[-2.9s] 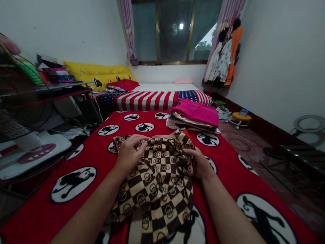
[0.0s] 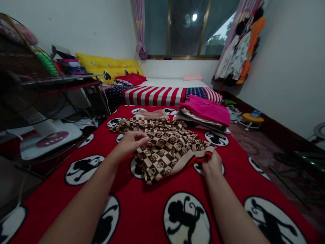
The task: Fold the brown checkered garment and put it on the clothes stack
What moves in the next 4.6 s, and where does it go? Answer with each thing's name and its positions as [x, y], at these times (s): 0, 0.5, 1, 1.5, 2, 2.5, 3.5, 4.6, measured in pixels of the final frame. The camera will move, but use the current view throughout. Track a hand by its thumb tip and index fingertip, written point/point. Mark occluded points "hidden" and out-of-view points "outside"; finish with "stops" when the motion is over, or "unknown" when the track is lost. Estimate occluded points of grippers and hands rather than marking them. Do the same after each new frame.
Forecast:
brown checkered garment with red panel: [157, 140] [162, 141] [158, 135] [157, 135] [156, 135] [157, 134] [157, 133] [152, 155]
left hand: [152, 141]/[150, 142] [157, 172]/[161, 164] [133, 132]/[132, 128] [184, 183]/[187, 165] [180, 174]/[177, 156] [159, 150]/[151, 147] [130, 133]/[129, 126] [60, 118]/[92, 130]

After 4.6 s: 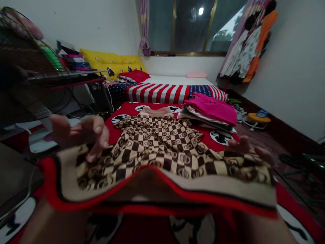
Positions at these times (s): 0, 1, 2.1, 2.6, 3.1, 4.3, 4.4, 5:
brown checkered garment with red panel: [158, 152] [166, 165] [165, 162] [159, 164] [159, 164] [161, 150] [160, 151] [157, 150]
left hand: [69, 113]/[99, 126] [160, 148]/[157, 138] [157, 154]/[156, 141] [113, 181]/[108, 175] [85, 189]/[78, 184] [163, 136]/[159, 129] stops

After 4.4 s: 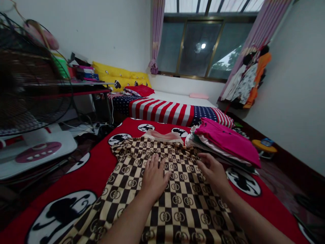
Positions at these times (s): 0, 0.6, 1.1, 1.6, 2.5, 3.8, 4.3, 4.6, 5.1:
brown checkered garment with red panel: [165, 193] [160, 189] [161, 191] [166, 196] [160, 197] [159, 192] [163, 210] [160, 216] [160, 211]
left hand: [169, 171]/[164, 159] [171, 172]/[165, 157] [170, 172]/[165, 159] [173, 173]/[165, 158] [152, 156]/[156, 149] [132, 144]/[124, 146] [140, 185]/[141, 168] [85, 234]/[84, 216] unknown
right hand: [197, 161]/[197, 156] [180, 143]/[180, 137] [161, 147]/[161, 140] [187, 171]/[186, 156] [172, 166]/[170, 158] [171, 168]/[170, 160] [173, 167]/[170, 159] [172, 166]/[171, 160] [172, 166]/[171, 164]

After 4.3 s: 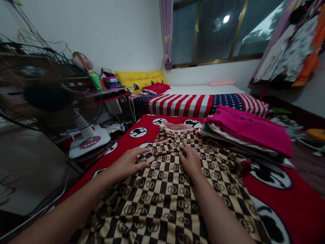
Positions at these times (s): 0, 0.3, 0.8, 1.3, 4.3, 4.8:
brown checkered garment with red panel: [170, 186] [168, 191] [171, 189] [163, 187] [171, 185] [167, 206]
left hand: [149, 163]/[151, 152] [116, 190]/[116, 181] unknown
right hand: [182, 154]/[180, 148] [181, 153]/[180, 148] [182, 153]/[181, 152] [165, 147]/[159, 138] [167, 150]/[174, 141] [225, 234]/[217, 219]

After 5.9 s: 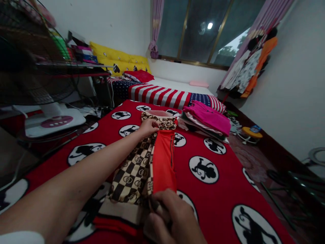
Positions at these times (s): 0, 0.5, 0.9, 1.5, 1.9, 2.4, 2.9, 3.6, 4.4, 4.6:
brown checkered garment with red panel: [150, 163] [149, 167] [149, 163] [150, 175] [154, 152] [157, 153] [156, 152] [153, 153] [155, 155] [152, 155]
left hand: [158, 130]/[159, 128] [126, 153]/[137, 153] [111, 187]/[135, 183] outside [146, 133]/[143, 128] [160, 143]/[163, 140] [170, 142]/[178, 140] [169, 142]/[176, 141] [167, 136]/[170, 133] [149, 119]/[151, 118]
right hand: [152, 221]/[151, 206] [186, 195]/[174, 188] [167, 201]/[156, 194] [168, 225]/[171, 238] [179, 138]/[180, 136] [183, 144]/[185, 141] [180, 147]/[179, 144] [173, 137]/[173, 137] [168, 133]/[166, 130] [161, 138]/[161, 130]

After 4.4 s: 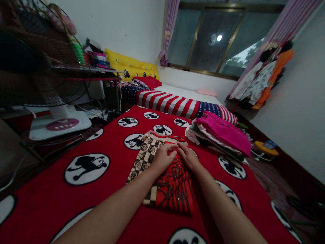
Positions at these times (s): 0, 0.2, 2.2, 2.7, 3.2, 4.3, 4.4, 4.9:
brown checkered garment with red panel: [162, 173] [161, 176] [201, 177] [210, 146] [218, 122] [228, 128] stops
left hand: [177, 152]/[181, 148] [159, 132]/[161, 130] [158, 149]/[160, 148] [156, 147]/[160, 147] [156, 145]/[158, 146] [157, 148]/[159, 148] stops
right hand: [178, 147]/[175, 143] [172, 155]/[172, 145] [225, 177]/[226, 170] unknown

